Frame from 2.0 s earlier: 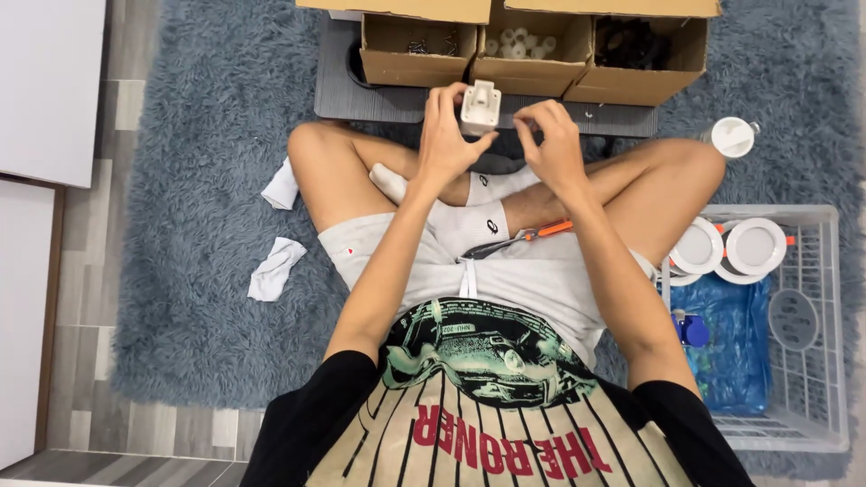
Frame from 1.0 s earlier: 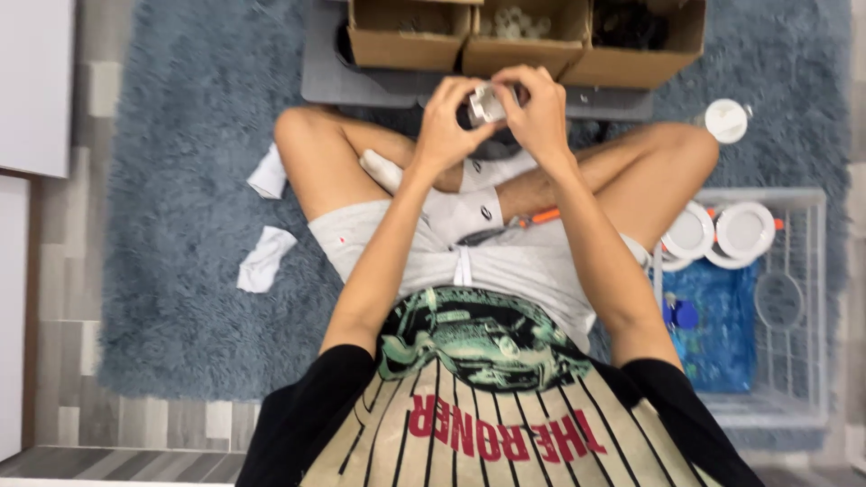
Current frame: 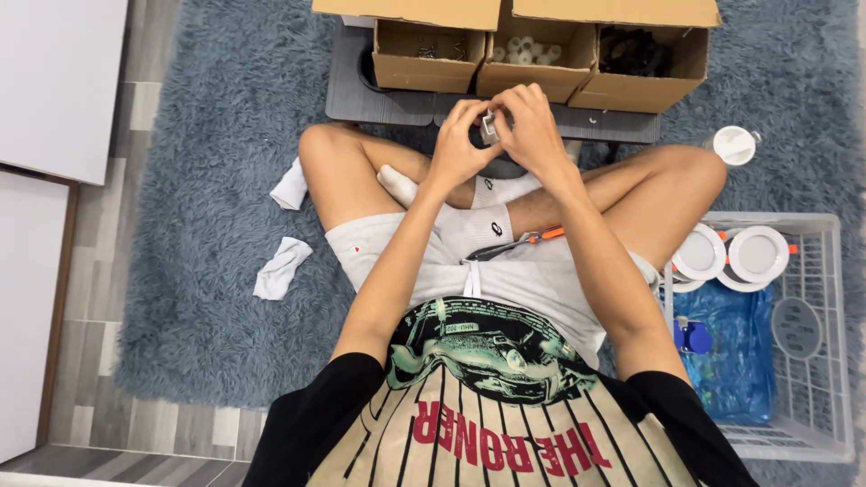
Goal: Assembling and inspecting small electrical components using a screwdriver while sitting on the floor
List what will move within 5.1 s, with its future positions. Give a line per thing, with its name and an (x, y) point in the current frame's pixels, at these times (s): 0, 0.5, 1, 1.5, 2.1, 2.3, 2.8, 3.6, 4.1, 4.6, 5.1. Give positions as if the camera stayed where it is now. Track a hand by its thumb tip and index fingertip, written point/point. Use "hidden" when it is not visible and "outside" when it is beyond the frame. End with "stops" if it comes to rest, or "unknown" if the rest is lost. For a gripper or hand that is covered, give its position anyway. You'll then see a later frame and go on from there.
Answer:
white plastic socket housing: (489, 127) (490, 129) (490, 131) (489, 131) (488, 131) (496, 127) (497, 128) (505, 118) stops
right hand: (498, 114)/(494, 107) (500, 116)/(494, 111) (499, 119)/(493, 114) (498, 120)/(494, 117) (497, 120)/(492, 116) (509, 115)/(504, 106) (506, 116)/(504, 108) (537, 102)/(535, 96) (528, 124)/(520, 118) (526, 120)/(517, 113) (523, 122)/(515, 120)

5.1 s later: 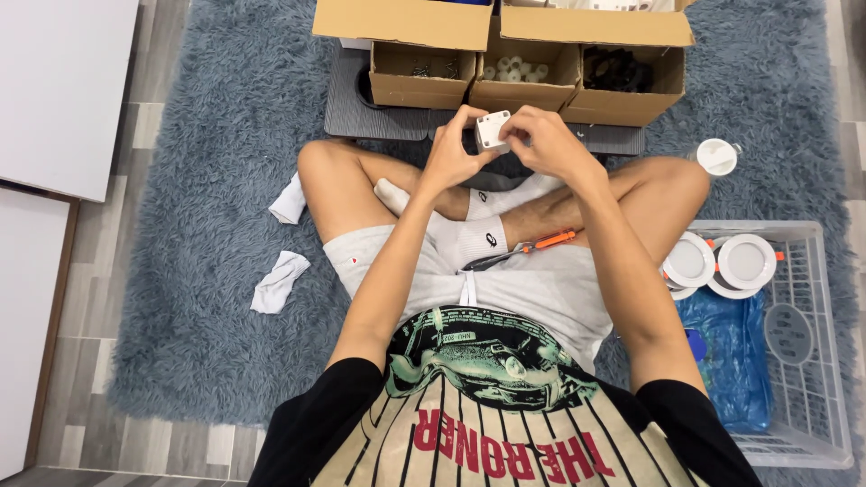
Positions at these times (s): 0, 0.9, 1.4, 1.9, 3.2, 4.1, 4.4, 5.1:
white plastic socket housing: (492, 131) (493, 131) (481, 139) (448, 174) (473, 226) (469, 236) (471, 235) (475, 231)
left hand: (498, 158)/(488, 118) (499, 156)/(489, 115) (484, 162)/(475, 124) (439, 170)/(442, 149) (466, 254)/(468, 212) (466, 261)/(463, 205) (467, 260)/(465, 209) (472, 268)/(462, 200)
right hand: (512, 140)/(505, 138) (513, 139)/(506, 138) (522, 133)/(517, 126) (521, 129)/(514, 128) (487, 240)/(483, 202) (474, 268)/(482, 203) (484, 256)/(485, 209) (484, 257)/(489, 204)

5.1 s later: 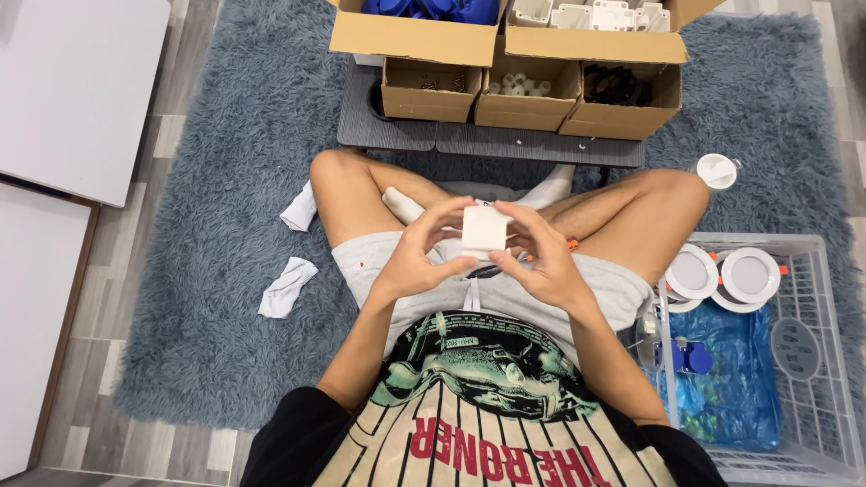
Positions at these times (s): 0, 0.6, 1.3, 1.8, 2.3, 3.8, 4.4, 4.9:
left hand: (481, 265)/(472, 199) (474, 252)/(473, 200) (468, 243)/(469, 194) (476, 249)/(474, 197) (475, 249)/(476, 208) (484, 258)/(478, 208) (479, 253)/(475, 204) (478, 261)/(476, 208)
right hand: (493, 255)/(498, 203) (490, 260)/(496, 210) (494, 260)/(490, 220) (491, 254)/(494, 206) (485, 268)/(489, 211) (496, 248)/(496, 204) stops

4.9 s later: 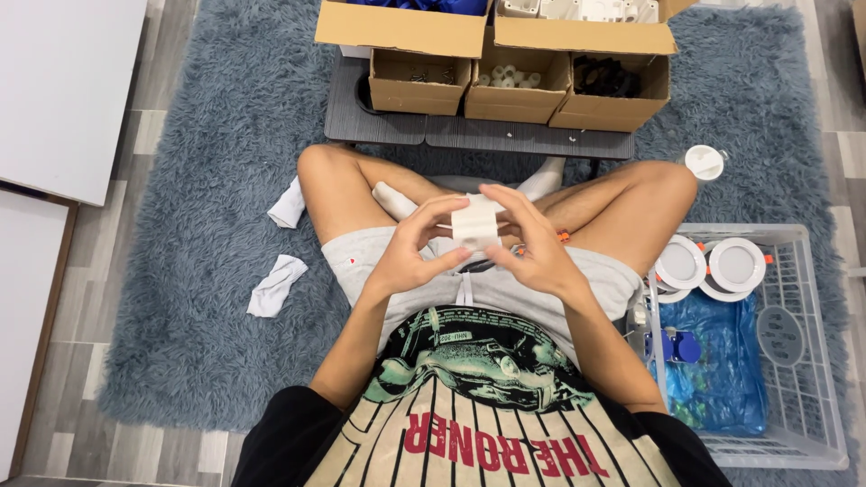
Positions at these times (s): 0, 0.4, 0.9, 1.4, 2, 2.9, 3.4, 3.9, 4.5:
white plastic socket housing: (475, 223) (472, 225) (467, 224) (471, 226) (470, 228) (472, 228) (477, 208) outside outside
left hand: (469, 254)/(466, 202) (469, 250)/(465, 195) (456, 239)/(458, 191) (469, 253)/(466, 202) (473, 260)/(464, 195) (463, 253)/(459, 198) (480, 239)/(468, 180) (453, 199)/(450, 175) (458, 190)/(456, 168)
right hand: (482, 250)/(483, 191) (477, 254)/(485, 189) (477, 253)/(474, 215) (482, 247)/(482, 201) (482, 248)/(486, 199) (481, 259)/(481, 206) (486, 224)/(488, 172) (646, 3)/outside outside

